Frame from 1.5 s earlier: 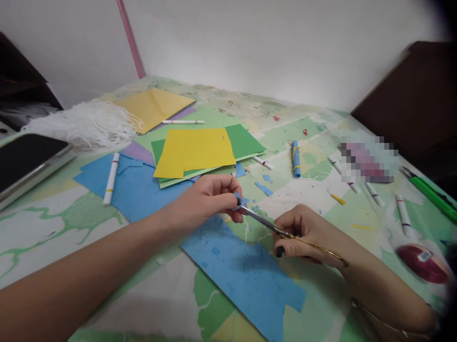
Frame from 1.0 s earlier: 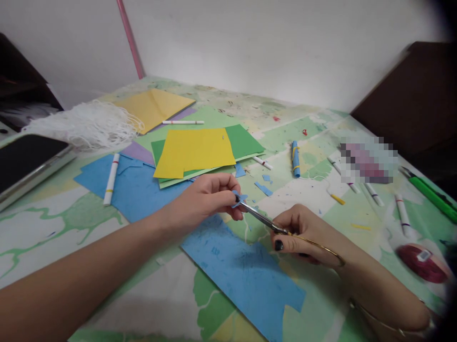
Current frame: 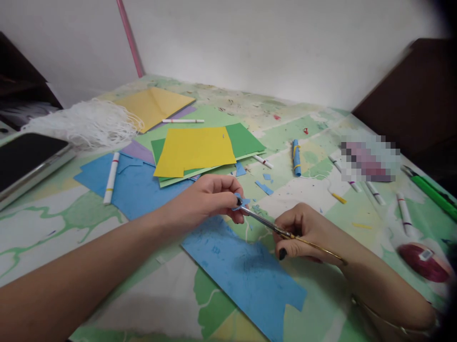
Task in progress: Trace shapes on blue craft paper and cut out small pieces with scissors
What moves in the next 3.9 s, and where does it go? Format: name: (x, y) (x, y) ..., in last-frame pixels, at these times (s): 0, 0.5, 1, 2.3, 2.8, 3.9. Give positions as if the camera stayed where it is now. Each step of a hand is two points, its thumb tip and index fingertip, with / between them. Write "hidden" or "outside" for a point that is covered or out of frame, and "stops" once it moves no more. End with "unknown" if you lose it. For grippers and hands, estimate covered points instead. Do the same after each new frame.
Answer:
gold-handled scissors: (284, 233) (282, 217) (278, 228) (275, 227) (277, 225) (295, 188)
small blue paper cutout: (243, 203) (238, 183) (243, 189) (241, 189) (238, 185) (244, 199)
left hand: (242, 204)/(245, 203) (238, 185)/(238, 184) (246, 194)/(236, 194) (243, 194)/(236, 194) (240, 190)/(233, 190) (243, 199)/(248, 198)
right hand: (270, 253)/(293, 254) (268, 233)/(286, 239) (253, 236)/(286, 241) (250, 234)/(278, 241) (255, 234)/(285, 240) (299, 194)/(294, 192)

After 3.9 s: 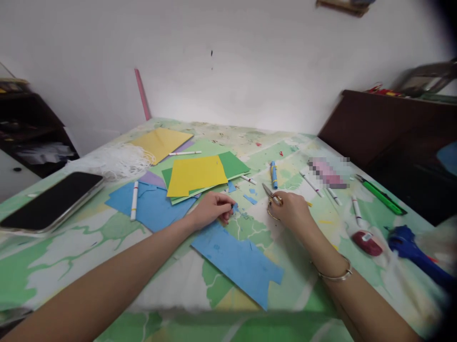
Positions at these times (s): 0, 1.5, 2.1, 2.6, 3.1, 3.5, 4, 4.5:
small blue paper cutout: hidden (248, 211) (239, 213) stops
left hand: (234, 207)/(237, 206) (233, 213)/(239, 208) (235, 214)/(236, 209) (238, 215)/(237, 210) (239, 216)/(237, 212) (238, 214)/(236, 212) (238, 215)/(236, 212) (241, 218)/(237, 214)
right hand: (276, 202)/(273, 200) (247, 207)/(246, 208) (242, 211)/(240, 211) (240, 213)/(241, 211) (237, 205)/(237, 206) (238, 207)/(236, 208) (239, 218)/(241, 212) (240, 217)/(240, 212)

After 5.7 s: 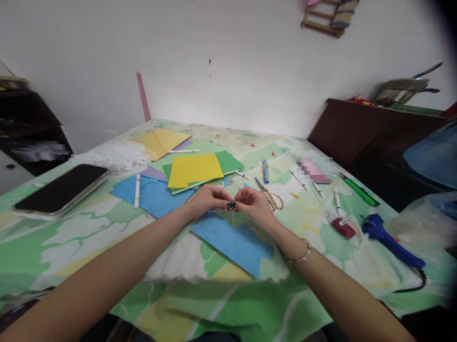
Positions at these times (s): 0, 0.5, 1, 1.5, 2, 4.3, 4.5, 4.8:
blue hot glue gun: (384, 237) (384, 237) (384, 237) (384, 237) (384, 237) hidden hidden (255, 202)
small blue paper cutout: (232, 204) (232, 204) (232, 202) (234, 205) (233, 204) (222, 206) stops
small blue paper cutout: (233, 205) (233, 205) (233, 203) (235, 207) (234, 205) (225, 210) stops
left hand: (232, 206)/(233, 204) (233, 207)/(234, 206) (234, 205)/(233, 205) (237, 210)/(236, 203) (235, 208)/(235, 200) (223, 203)/(222, 203) (222, 204)/(222, 203) (219, 203)/(221, 202)

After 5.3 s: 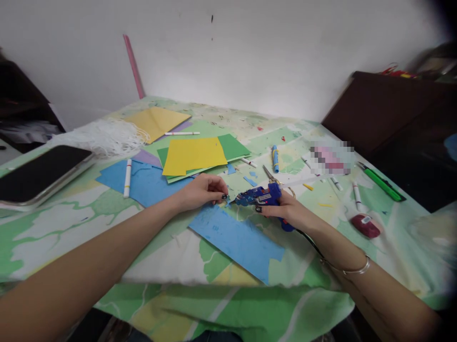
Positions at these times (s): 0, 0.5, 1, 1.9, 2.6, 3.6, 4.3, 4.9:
blue hot glue gun: (263, 198) (262, 198) (263, 198) (265, 203) (330, 197) (359, 197) (370, 203) (370, 203)
small blue paper cutout: (227, 199) (228, 199) (228, 200) (228, 201) (226, 196) (231, 200) (234, 200) (239, 199)
small blue paper cutout: (228, 205) (228, 205) (228, 205) (228, 205) (228, 205) (228, 205) (228, 205) (237, 211)
left hand: (226, 198)/(227, 196) (226, 197)/(228, 197) (226, 198)/(228, 197) (225, 199)/(228, 196) (225, 196)/(225, 194) (228, 199)/(229, 195) (230, 200)/(231, 196) (237, 199)/(235, 197)
right hand: (259, 210)/(255, 202) (258, 209)/(251, 200) (259, 212)/(252, 201) (262, 214)/(258, 211) (322, 207)/(325, 200) (353, 201)/(366, 207) (265, 201)/(261, 200) (246, 198)/(243, 200)

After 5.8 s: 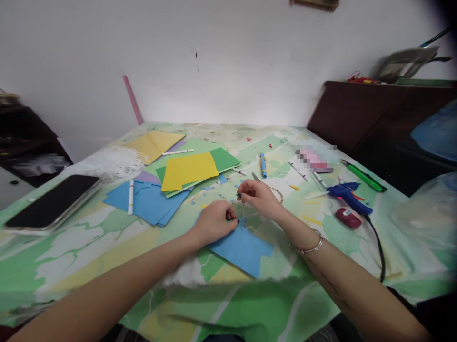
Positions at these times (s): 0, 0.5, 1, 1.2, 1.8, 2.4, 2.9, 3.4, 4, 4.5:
small blue paper cutout: (238, 197) (238, 203) (236, 208) (234, 210) (232, 211) (232, 214) (232, 214) (232, 213) (231, 207) (230, 205)
small blue paper cutout: (239, 221) (237, 216) (232, 213) (232, 215) (231, 217) (231, 218) (232, 218) (231, 216) (230, 210) (230, 208)
left hand: (233, 221)/(234, 221) (231, 215)/(232, 217) (227, 213)/(228, 213) (227, 214)/(228, 215) (227, 215)/(229, 215) (227, 216)/(230, 216) (227, 216)/(229, 217) (226, 215)/(228, 215) (224, 207)/(225, 208) (224, 206)/(225, 207)
right hand: (242, 197)/(239, 194) (241, 202)/(237, 202) (238, 206)/(239, 208) (237, 210)/(237, 212) (237, 213)/(235, 213) (236, 216)/(234, 215) (236, 215)/(234, 214) (238, 206)/(233, 206) (234, 212)/(229, 205) (232, 210)/(229, 200)

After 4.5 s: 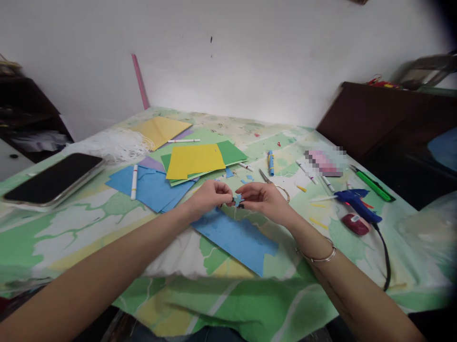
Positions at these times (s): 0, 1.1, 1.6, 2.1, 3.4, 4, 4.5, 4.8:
small blue paper cutout: (238, 199) (241, 193) (240, 191) (238, 190) (239, 193) (240, 194) (241, 193) (235, 188)
small blue paper cutout: (238, 202) (242, 193) (242, 191) (239, 191) (240, 194) (241, 194) (242, 194) (235, 190)
left hand: (232, 200)/(232, 201) (237, 196)/(236, 197) (237, 196)/(236, 195) (237, 193)/(236, 186) (238, 194)/(241, 193) (240, 196)/(242, 196) (239, 197)/(242, 195) (232, 190)/(234, 189)
right hand: (239, 205)/(236, 194) (242, 197)/(238, 190) (240, 197)/(238, 186) (240, 194)/(240, 196) stops

